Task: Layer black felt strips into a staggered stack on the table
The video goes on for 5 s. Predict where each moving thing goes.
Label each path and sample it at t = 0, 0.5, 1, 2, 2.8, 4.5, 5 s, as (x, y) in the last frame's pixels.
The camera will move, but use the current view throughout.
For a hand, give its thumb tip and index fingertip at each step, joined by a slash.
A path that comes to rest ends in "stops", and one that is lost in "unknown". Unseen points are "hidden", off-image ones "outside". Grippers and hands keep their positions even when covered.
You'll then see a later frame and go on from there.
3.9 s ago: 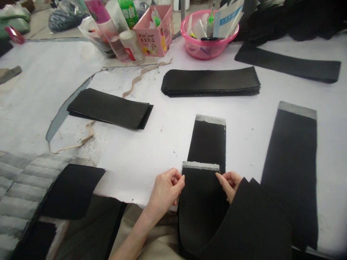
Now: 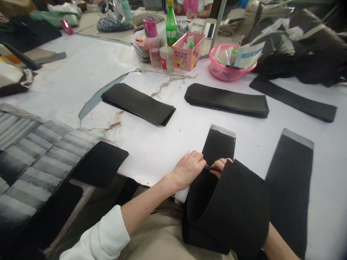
bundle of black felt strips: (230, 209) (231, 210) (228, 211) (231, 208) (233, 208) (241, 210) (243, 210)
left hand: (203, 166)/(202, 167) (204, 169)/(202, 169) (204, 170)/(204, 170) (201, 171)/(205, 166) (198, 171)/(203, 165) (206, 176)/(215, 169) (209, 177)/(218, 171)
right hand: (214, 168)/(213, 171) (216, 172)/(209, 165) (216, 174)/(207, 169) (221, 183)/(213, 169) (223, 179)/(212, 169) (228, 177)/(219, 175) (230, 176)/(221, 176)

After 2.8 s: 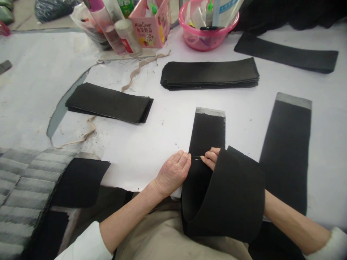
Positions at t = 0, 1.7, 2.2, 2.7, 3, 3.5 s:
bundle of black felt strips: (228, 196) (236, 195) (239, 194) (241, 196) (239, 198) (241, 200)
left hand: (188, 163)/(192, 156) (197, 166)/(206, 157) (200, 167)/(209, 159) (201, 167)/(211, 158) stops
right hand: (214, 167)/(201, 158) (219, 163)/(211, 162) (221, 162)/(213, 163) (228, 164)/(216, 161) (226, 168)/(215, 158) (227, 169)/(216, 159)

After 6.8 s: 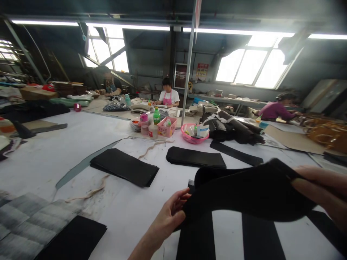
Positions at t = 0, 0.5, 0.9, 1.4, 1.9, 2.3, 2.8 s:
bundle of black felt strips: (247, 191) (256, 210) (245, 201) (200, 171) (196, 155) stops
stack of gray-tipped black felt strips: (196, 235) (196, 235) (196, 235) (196, 235) (196, 235) (196, 235) (204, 212)
left hand: (188, 211)/(190, 189) (190, 256)/(216, 232) (184, 240)/(180, 237) (174, 161)/(173, 160) (176, 152)/(173, 149) (175, 156)/(175, 151) (189, 229)/(194, 225)

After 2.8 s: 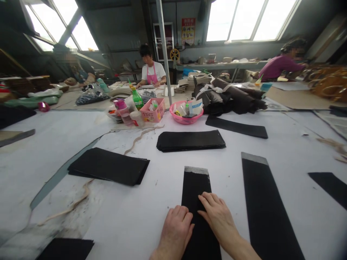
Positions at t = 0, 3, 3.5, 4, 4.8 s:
black felt strip: (268, 209) (268, 209) (268, 209) (268, 209) (275, 233)
stack of gray-tipped black felt strips: (199, 220) (196, 226) (193, 258) outside outside
left hand: (187, 224)/(193, 219) (134, 178)/(132, 180) (181, 243)/(192, 243) outside outside

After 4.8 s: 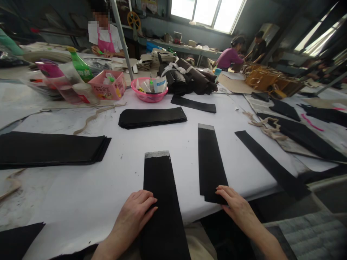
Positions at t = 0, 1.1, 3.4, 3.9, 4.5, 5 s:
black felt strip: (211, 162) (214, 154) (190, 188) (188, 194) (167, 203) (157, 208)
left hand: (154, 206)/(157, 203) (183, 195)/(184, 199) outside/(175, 247) (151, 237)/(164, 229) (152, 252)/(166, 250) (139, 224)/(144, 216)
right hand: (228, 204)/(216, 195) (232, 183)/(232, 184) (191, 162)/(190, 161) (188, 168)/(187, 164) (172, 186)/(167, 183) (169, 191)/(164, 187)

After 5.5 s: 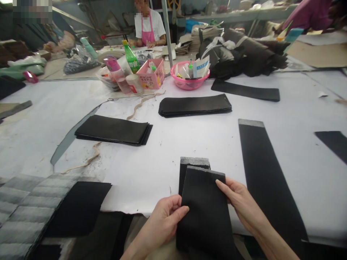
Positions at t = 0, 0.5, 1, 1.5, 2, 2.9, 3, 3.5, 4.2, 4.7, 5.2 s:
black felt strip: (205, 215) (199, 208) (199, 203) (199, 200) (199, 199) (198, 197) (198, 197) (199, 197) (199, 197) (198, 197) (199, 200)
left hand: (190, 206)/(186, 216) (184, 170)/(181, 178) (184, 166)/(180, 174) stops
right hand: (217, 181)/(208, 176) (208, 174)/(204, 177) (208, 166)/(212, 174) stops

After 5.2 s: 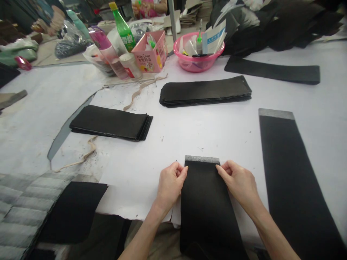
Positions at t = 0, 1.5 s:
black felt strip: (207, 211) (211, 220)
left hand: (188, 167)/(184, 177) (194, 173)/(203, 162)
right hand: (218, 166)/(223, 175) (215, 168)/(212, 164)

